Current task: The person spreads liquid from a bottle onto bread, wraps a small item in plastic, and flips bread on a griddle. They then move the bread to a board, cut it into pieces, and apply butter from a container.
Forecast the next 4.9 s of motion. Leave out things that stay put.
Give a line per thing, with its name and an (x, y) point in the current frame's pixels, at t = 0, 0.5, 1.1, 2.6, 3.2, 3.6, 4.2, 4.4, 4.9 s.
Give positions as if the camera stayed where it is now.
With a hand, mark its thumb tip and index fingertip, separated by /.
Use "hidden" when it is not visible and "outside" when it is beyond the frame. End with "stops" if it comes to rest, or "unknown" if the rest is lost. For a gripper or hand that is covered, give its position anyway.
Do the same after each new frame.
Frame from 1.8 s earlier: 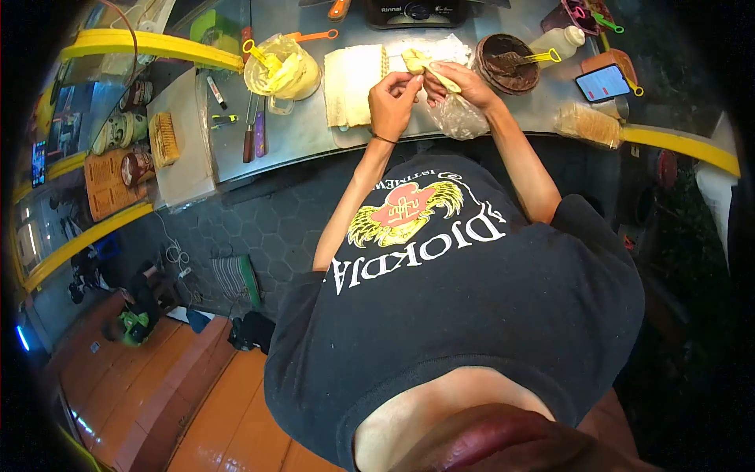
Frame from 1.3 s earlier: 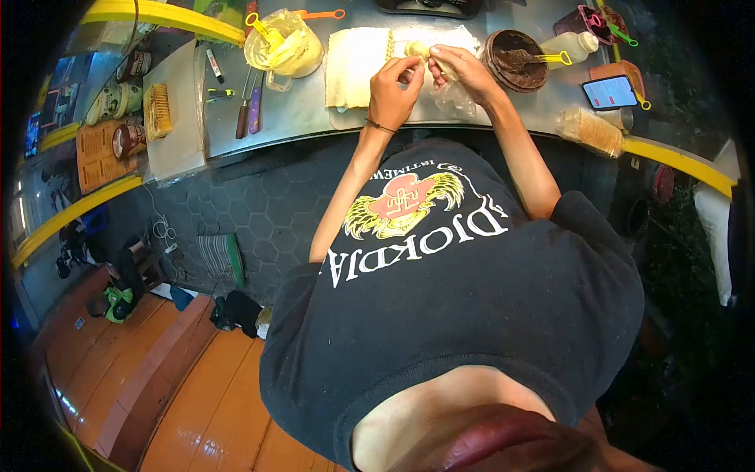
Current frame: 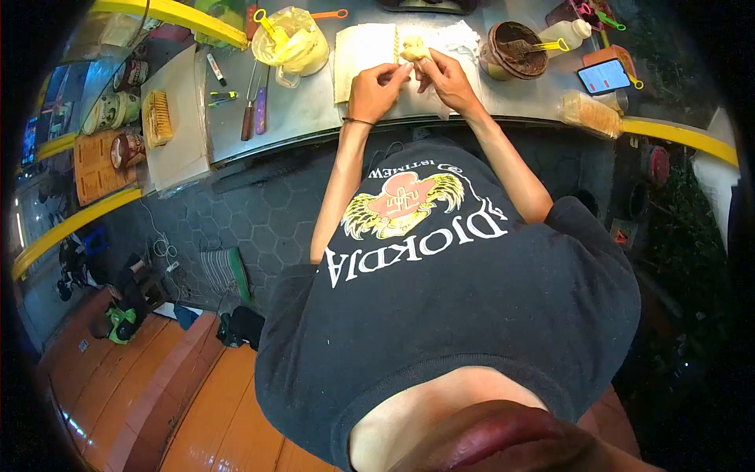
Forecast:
clear plastic bag of yellow filling: (415, 52) (405, 64) (401, 62) (420, 67) (416, 51) (401, 40) (351, 48) (341, 54) (429, 61)
left hand: (408, 65)/(407, 71) (413, 70)/(428, 69) (395, 64)/(419, 57) (422, 67)/(442, 69) (442, 62)/(432, 65) (422, 31)/(434, 34) (348, 48)/(362, 60) (342, 47)/(361, 49) (357, 1)/(384, 15)
right hand: (420, 57)/(409, 61) (411, 69)/(399, 81) (410, 72)/(406, 89) (418, 83)/(424, 100) (431, 44)/(432, 62) (417, 30)/(430, 50) (356, 47)/(369, 54) (348, 42)/(359, 51) (455, 28)/(461, 24)

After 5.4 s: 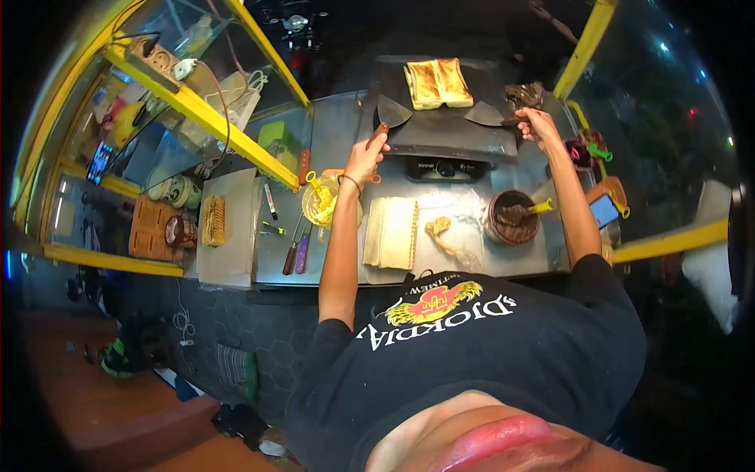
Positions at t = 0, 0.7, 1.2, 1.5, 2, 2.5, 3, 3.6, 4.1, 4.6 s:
white wiping cloth: (471, 210) (471, 210) (471, 210) (471, 210) (468, 200) (454, 221) (341, 297) (277, 307) (309, 260) (260, 248)
orange-handled metal spatula: (385, 124) (398, 102) (414, 98) (413, 131) (416, 143) stops
brown-handled metal spatula: (500, 119) (461, 96) (465, 83) (491, 116) (489, 123) stops
lightly toasted bread loaf: (438, 84) (421, 84) (435, 83) stops
purple-handled long knife: (306, 236) (306, 236) (306, 236) (306, 236) (306, 236) (306, 236) (306, 236) (306, 236) (306, 236) (254, 252)
wooden-handled carving fork: (294, 245) (294, 245) (294, 245) (294, 245) (294, 245) (294, 245) (294, 245) (294, 245) (290, 241) (253, 256)
left hand: (385, 130)/(388, 145) (402, 105)/(393, 113) (418, 102)/(406, 113) (411, 132)/(426, 153) (478, 199)/(465, 190) (447, 212)/(449, 213) (339, 287)/(350, 289) (278, 294)/(295, 291) (298, 260)/(285, 246) (248, 273)/(247, 263)
right hand: (518, 108)/(515, 111) (473, 76)/(469, 84) (467, 82)/(468, 77) (498, 103)/(499, 107) (508, 159)/(504, 154) (462, 233)/(461, 211) (346, 281)/(336, 283) (289, 293)/(292, 289) (326, 256)/(334, 237) (270, 248)/(278, 247)

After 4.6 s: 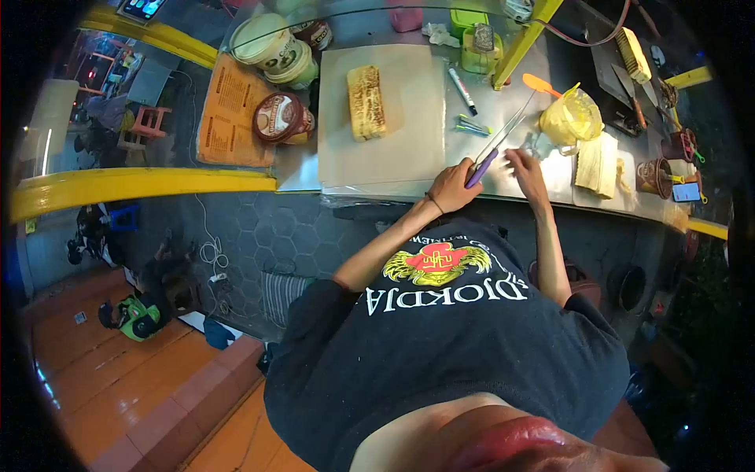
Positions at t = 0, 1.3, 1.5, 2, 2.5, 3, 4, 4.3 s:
browned ridged toast loaf: (367, 101) (357, 92) (361, 79) (372, 77) (369, 76) (377, 78) (378, 83) (380, 85)
purple-handled long knife: (493, 153) (421, 134) (425, 120) (408, 118) (397, 139) (394, 120) stops
wooden-handled carving fork: (478, 158) (344, 134) (332, 133) (337, 125) (335, 119) (354, 102) (347, 113) (349, 115)
left hand: (480, 181)/(471, 167) (344, 141)/(342, 133) (337, 140)/(335, 132) (338, 132)/(344, 125) (333, 127)/(335, 120) (350, 105)/(354, 100) (344, 115)/(349, 111) (345, 116)/(350, 112)
right hand: (507, 151)/(505, 151) (425, 139)/(424, 146) (423, 129)/(430, 135) (409, 137)/(414, 125) (400, 162)/(405, 148) (395, 134)/(400, 127) (401, 146)/(405, 136) (395, 138)/(399, 124)

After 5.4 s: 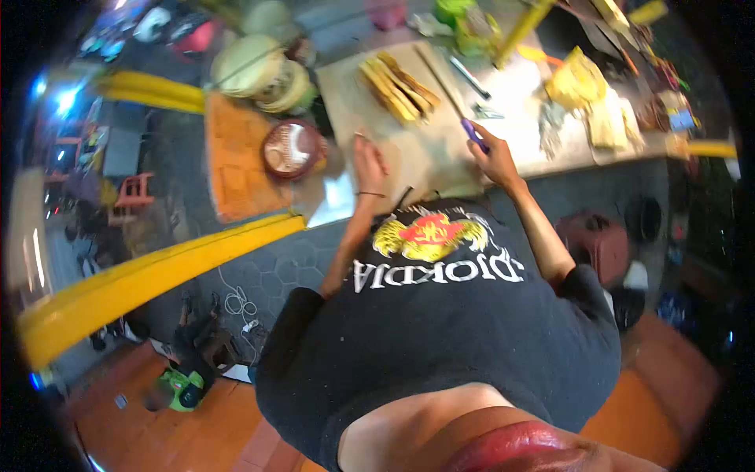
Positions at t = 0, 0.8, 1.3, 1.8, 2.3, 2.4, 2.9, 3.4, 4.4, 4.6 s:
browned ridged toast loaf: (399, 87) (405, 91) (373, 77) (386, 72) (397, 75) (398, 78) (420, 73) (420, 73) (409, 76) (412, 76)
purple-handled long knife: (464, 120) (493, 179) (461, 138) (461, 107) (456, 120) (456, 123) (463, 130) (462, 139) (439, 100) (434, 100)
wooden-handled carving fork: (360, 133) (387, 108) (356, 142) (352, 130) (368, 143) (369, 146) (276, 74) (417, 1) (418, 29) (418, 29)
left hand: (368, 138)/(374, 133) (395, 131)/(386, 102) (366, 148)/(359, 135) (363, 150)/(348, 128) (382, 164)/(367, 140) (383, 164)/(369, 141) (289, 61)/(298, 68) outside/(435, 13) (443, 17)/(434, 38) (442, 18)/(440, 36)
right hand: (471, 142)/(471, 122) (500, 194)/(489, 183) (476, 151)/(466, 138) (471, 129)/(467, 113) (467, 143)/(465, 130) (467, 146)/(466, 132) (472, 152)/(470, 138) (468, 162)/(468, 149) (449, 123)/(448, 119) (442, 121)/(443, 112)

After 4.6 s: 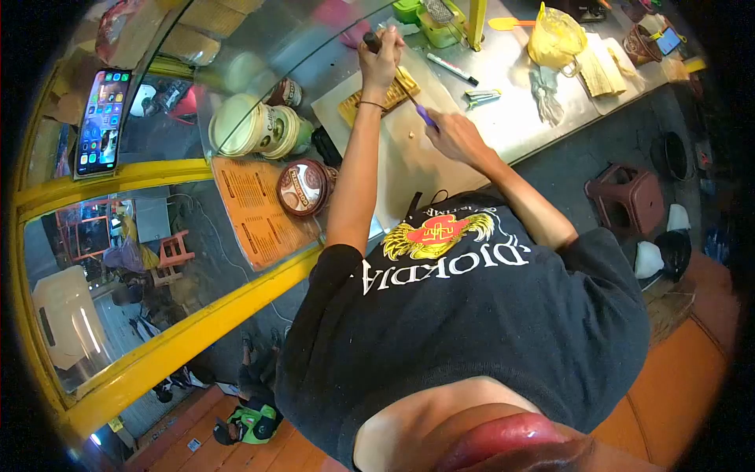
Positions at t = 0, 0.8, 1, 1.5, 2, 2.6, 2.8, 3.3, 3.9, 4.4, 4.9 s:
browned ridged toast loaf: (383, 94) (386, 96) (384, 95) (379, 103) (382, 101) (382, 97) (384, 97) (383, 101) (388, 105) (384, 109) (379, 110)
purple-handled long knife: (418, 106) (414, 107) (466, 161) (480, 165) (414, 120) (417, 132) (402, 116) (432, 149) (464, 172) (449, 166) (396, 137)
wooden-handled carving fork: (375, 45) (377, 47) (368, 47) (335, 45) (351, 52) (356, 55) (355, 57) (355, 58) (345, 64) (343, 65) (342, 71)
left hand: (392, 26)/(399, 44) (392, 25)/(399, 49) (383, 26)/(390, 48) (357, 20)/(369, 42) (371, 34)/(378, 51) (374, 37)/(379, 54) (372, 37)/(379, 56) (369, 36)/(376, 55) (362, 42)/(366, 61) (361, 47)/(368, 63) (355, 51)/(363, 71)
right hand: (432, 125)/(430, 114) (425, 124)/(422, 107) (482, 180)/(472, 158) (497, 190)/(488, 164) (428, 139)/(429, 127) (430, 149)/(431, 140) (414, 132)/(412, 121) (439, 162)/(433, 145) (482, 194)/(471, 169) (466, 189)/(456, 163) (408, 155)/(409, 144)

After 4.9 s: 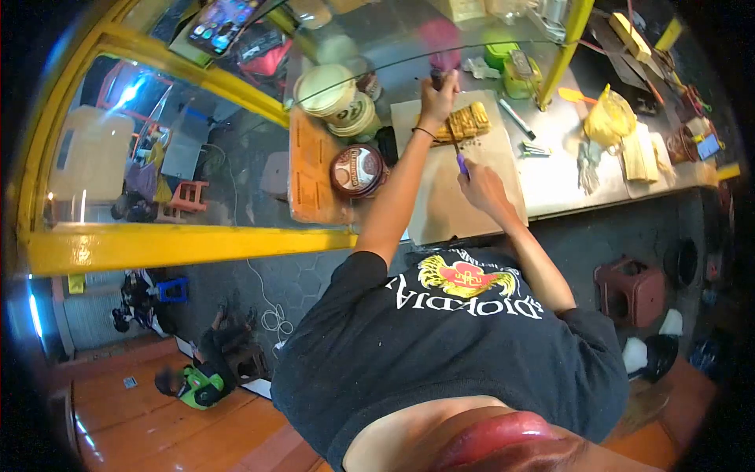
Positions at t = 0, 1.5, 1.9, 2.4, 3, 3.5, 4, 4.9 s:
purple-handled long knife: (459, 155) (464, 179) (472, 197) (499, 219) (449, 170) (444, 163) (439, 145) (452, 181)
wooden-handled carving fork: (438, 81) (433, 86) (433, 87) (431, 85) (422, 93) stops
left hand: (455, 70)/(455, 88) (452, 72)/(450, 90) (450, 71)/(451, 91) (448, 70)/(448, 89) (439, 78)/(438, 98) stops
right hand: (465, 173)/(467, 166) (469, 191)/(470, 183) (474, 204)/(473, 189) (507, 242)/(505, 219) (455, 189)/(456, 178) (448, 176)/(452, 167) (444, 163)/(444, 152) (457, 196)/(457, 186)

